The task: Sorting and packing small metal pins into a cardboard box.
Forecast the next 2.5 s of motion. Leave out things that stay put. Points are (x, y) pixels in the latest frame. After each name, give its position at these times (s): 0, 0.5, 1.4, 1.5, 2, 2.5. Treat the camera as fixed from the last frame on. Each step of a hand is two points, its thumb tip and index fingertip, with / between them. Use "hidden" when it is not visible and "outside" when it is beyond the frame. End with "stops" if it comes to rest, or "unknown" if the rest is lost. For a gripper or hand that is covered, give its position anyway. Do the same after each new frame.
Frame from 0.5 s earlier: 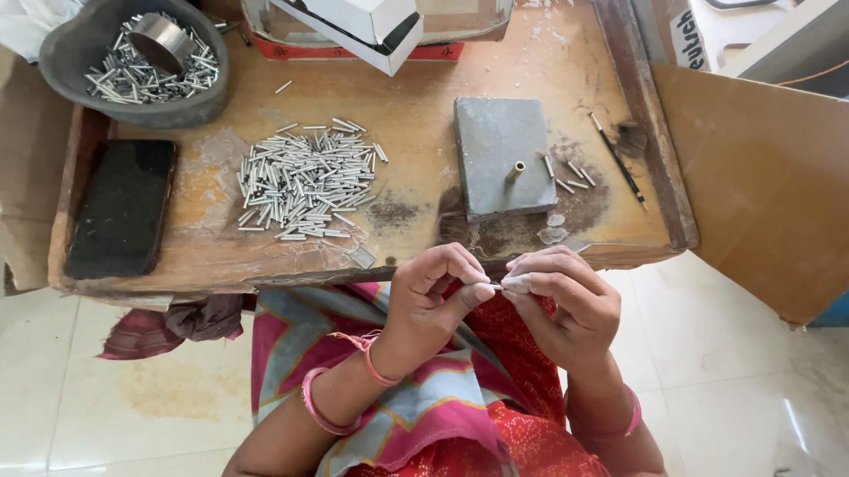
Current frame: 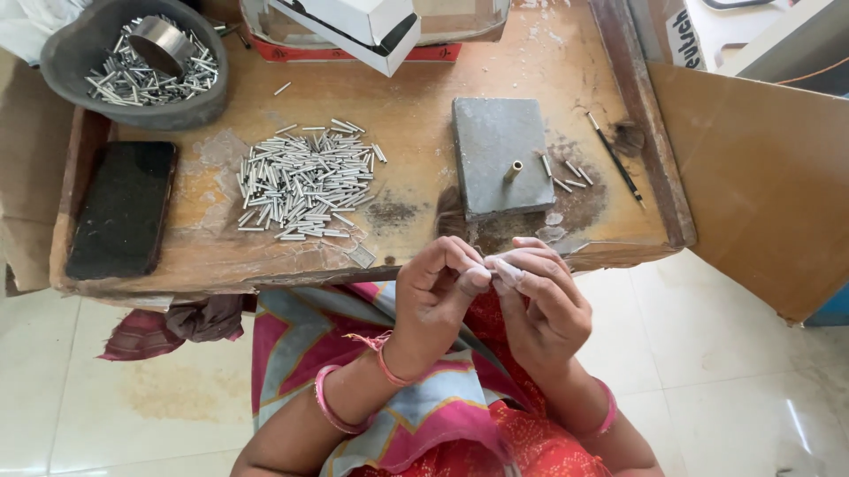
small metal pin: (488, 272) (557, 175) (550, 165) stops
small metal pin: hidden hidden hidden hidden (476, 238) (466, 253)
left hand: (490, 276)/(479, 277) (489, 279)/(446, 205) (441, 223)/(438, 210) (442, 218)/(439, 212) (468, 252)/(475, 229) (465, 258)/(461, 258)
right hand: (494, 274)/(501, 267) (571, 177)/(589, 165) (455, 223)/(456, 212) (456, 220)/(457, 211) (490, 241)/(487, 242) (472, 267)/(480, 252)

